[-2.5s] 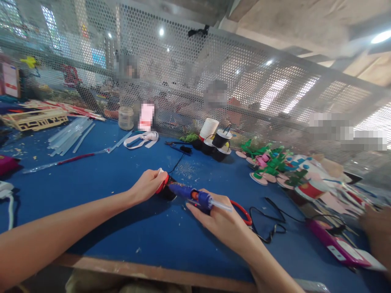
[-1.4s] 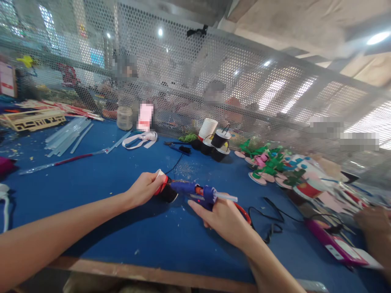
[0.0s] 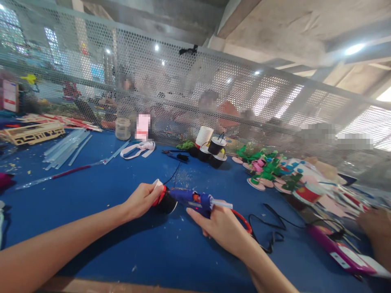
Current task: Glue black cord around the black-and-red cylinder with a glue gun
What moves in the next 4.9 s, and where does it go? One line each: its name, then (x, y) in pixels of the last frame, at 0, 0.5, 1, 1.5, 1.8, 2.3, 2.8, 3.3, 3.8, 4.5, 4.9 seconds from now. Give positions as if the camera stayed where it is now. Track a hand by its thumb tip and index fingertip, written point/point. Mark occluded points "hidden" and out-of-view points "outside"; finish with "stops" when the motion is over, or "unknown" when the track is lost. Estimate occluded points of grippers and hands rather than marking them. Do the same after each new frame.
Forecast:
black-and-red paper cup: (165, 199) (165, 199) (163, 197) (164, 197) (166, 199) (166, 195) (169, 198) (169, 208) (172, 210) (171, 211) (172, 194)
blue hot glue gun: (195, 199) (194, 200) (191, 207) (192, 203) (202, 182) (200, 176) (207, 182) stops
left hand: (165, 186)/(153, 200) (164, 185)/(157, 199) (164, 181)/(159, 199) (164, 183)/(157, 198) (164, 185)/(155, 199) (163, 188)/(155, 201) (167, 192)/(159, 207) (170, 185)/(161, 201) (169, 190)/(155, 206) (167, 198)/(154, 213) (168, 193)/(171, 198)
right hand: (190, 208)/(194, 216) (189, 210)/(194, 220) (188, 216)/(188, 219) (188, 212)/(194, 221) (196, 192)/(201, 198) (199, 176)/(204, 184) (168, 176)/(166, 182) (181, 173)/(179, 181) (174, 179)/(175, 189) (168, 184)/(171, 195) (175, 188)/(168, 184)

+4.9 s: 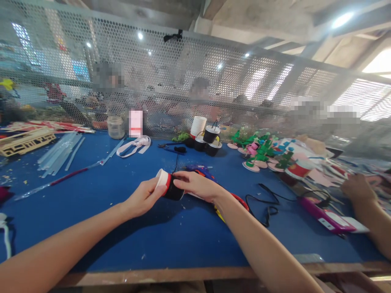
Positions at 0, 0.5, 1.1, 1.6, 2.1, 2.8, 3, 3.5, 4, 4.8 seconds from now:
black-and-red paper cup: (170, 186) (167, 193) (168, 194) (164, 188) stops
blue hot glue gun: (201, 171) (201, 171) (199, 169) (199, 173) (192, 185) (188, 193) (188, 196) (186, 199) (191, 190) (194, 183)
left hand: (166, 186)/(170, 191) (166, 179)/(165, 191) (166, 184)/(156, 197) (161, 177)/(154, 190) (162, 177)/(156, 190) (162, 177)/(157, 190) (162, 178)/(157, 190) (162, 178)/(158, 191) (163, 180)/(159, 192) (161, 181)/(153, 195)
right hand: (173, 181)/(166, 178) (165, 183)/(160, 179) (201, 172)/(203, 168) (194, 182)/(194, 181) (190, 194)/(196, 203) (192, 199)/(193, 203) (192, 201)/(193, 205) (191, 204)/(192, 207) (195, 199)/(197, 204) (193, 194)/(197, 202)

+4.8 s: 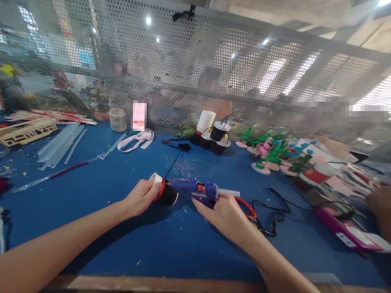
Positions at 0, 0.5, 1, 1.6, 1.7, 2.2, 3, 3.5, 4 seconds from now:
black-and-red paper cup: (165, 191) (166, 189) (165, 190) (165, 186) (165, 186) (165, 185) (167, 191) (166, 190) (173, 170)
blue hot glue gun: (199, 190) (199, 184) (196, 191) (193, 200) (193, 198) (191, 202) (200, 187) (202, 187) (213, 144)
left hand: (161, 182)/(152, 195) (160, 184)/(152, 197) (160, 185)/(152, 198) (161, 180)/(153, 194) (161, 179)/(154, 193) (161, 177)/(158, 192) (162, 185)/(153, 200) (162, 184)/(151, 197) (169, 160)/(169, 175)

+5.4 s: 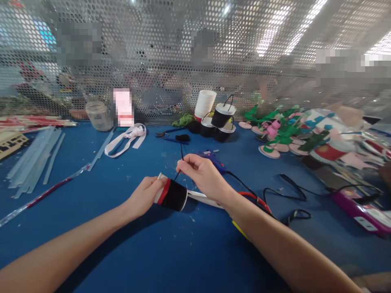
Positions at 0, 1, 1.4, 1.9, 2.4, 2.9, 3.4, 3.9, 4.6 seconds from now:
black-and-red paper cup: (172, 194) (174, 199) (170, 189) (169, 194) (167, 183) (165, 185) (163, 184) (162, 184) (163, 181)
blue hot glue gun: (211, 158) (211, 158) (211, 158) (211, 158) (206, 156) (204, 152) (197, 186) (193, 191) (189, 200)
left hand: (168, 177)/(161, 194) (166, 187)/(151, 204) (161, 180)/(152, 197) (168, 174)/(173, 184) (165, 175)/(161, 190) (163, 174)/(160, 189) (161, 172)/(158, 186) stops
right hand: (178, 162)/(178, 170) (170, 173)/(178, 182) (176, 166)/(166, 177) (171, 213)/(163, 177) (214, 159)/(212, 154) (205, 165)/(206, 161) (195, 194)/(192, 192) (196, 199)/(196, 201) (198, 205)/(196, 209)

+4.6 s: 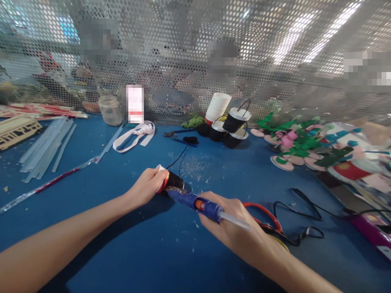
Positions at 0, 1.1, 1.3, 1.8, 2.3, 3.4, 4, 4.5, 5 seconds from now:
blue hot glue gun: (198, 203) (203, 197) (208, 190) (209, 187) (209, 185) (202, 204) (209, 191) (209, 177) (211, 161)
left hand: (168, 171)/(165, 185) (169, 173)/(163, 188) (169, 174)/(162, 188) (170, 174)/(159, 189) (169, 174)/(160, 190) (168, 173)/(163, 188) (169, 174)/(161, 190) (169, 175)/(158, 191) (167, 175)/(156, 189)
right hand: (205, 210)/(203, 214) (204, 205)/(205, 207) (205, 201)/(206, 205) (204, 198)/(209, 206) (203, 197)/(209, 205) (208, 211)/(207, 215) (205, 200)/(208, 206) (202, 188)/(205, 196) (214, 163)/(220, 171)

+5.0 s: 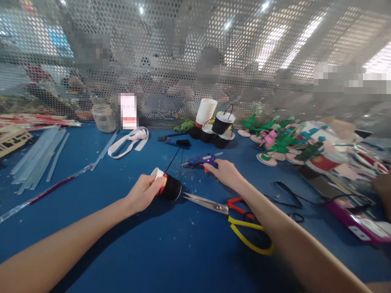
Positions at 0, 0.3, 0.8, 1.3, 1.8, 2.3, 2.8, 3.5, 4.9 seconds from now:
black-and-red paper cup: (168, 186) (170, 187) (171, 190) (169, 193) (174, 195) (175, 196) (176, 197) (175, 188) (173, 197)
left hand: (163, 178)/(153, 191) (165, 178)/(155, 193) (168, 175)/(162, 191) (168, 175)/(166, 190) (169, 180)/(158, 196) (167, 183)/(154, 197) (167, 184)/(151, 198) (169, 179)/(165, 190) (174, 190)/(167, 198)
right hand: (206, 164)/(212, 171) (184, 164)/(185, 174) (179, 161)/(178, 167) (182, 159)/(183, 165) (179, 162)/(180, 169) (175, 168)/(179, 176) (171, 173)/(178, 180) (177, 183)/(170, 176) unknown

